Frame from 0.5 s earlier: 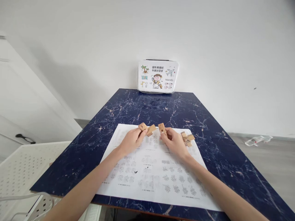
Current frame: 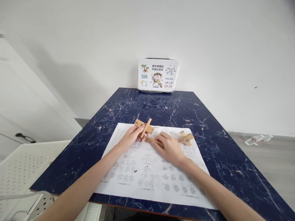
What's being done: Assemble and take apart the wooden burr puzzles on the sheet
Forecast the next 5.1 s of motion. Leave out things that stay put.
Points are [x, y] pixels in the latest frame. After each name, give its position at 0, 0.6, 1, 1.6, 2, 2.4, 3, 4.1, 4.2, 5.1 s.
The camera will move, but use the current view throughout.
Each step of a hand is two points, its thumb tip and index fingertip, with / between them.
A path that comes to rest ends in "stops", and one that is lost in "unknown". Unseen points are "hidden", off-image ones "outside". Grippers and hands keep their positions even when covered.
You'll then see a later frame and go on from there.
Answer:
notched wooden puzzle piece: [144, 126] [147, 130] [152, 135] [150, 132] [142, 125] [143, 136] [151, 151] [154, 145] [155, 145] [148, 140]
notched wooden puzzle piece: [146, 128] [149, 132] [155, 136] [156, 135] [162, 132] [160, 135] [159, 132] [157, 133] [157, 133] [152, 135]
left hand: [145, 125]/[148, 134] [150, 129]/[154, 135] [149, 130]/[150, 135] [146, 127]/[142, 133] [139, 121]/[134, 128] [142, 125]/[138, 132] [151, 141]/[146, 144] [148, 140]/[142, 140] [148, 139]/[142, 138] [154, 143]/[155, 129]
right hand: [154, 141]/[157, 146] [152, 142]/[157, 125] [150, 146]/[156, 124] [153, 144]/[157, 124] [157, 141]/[163, 121] [153, 141]/[158, 127] [163, 130]/[162, 129] [160, 135]/[155, 131] [159, 135]/[155, 131] [160, 133]/[160, 130]

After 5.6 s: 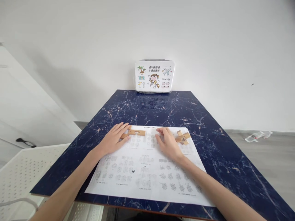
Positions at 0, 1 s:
notched wooden puzzle piece: [136, 133] [128, 131]
left hand: [130, 137]/[130, 125] [134, 132]/[133, 123]

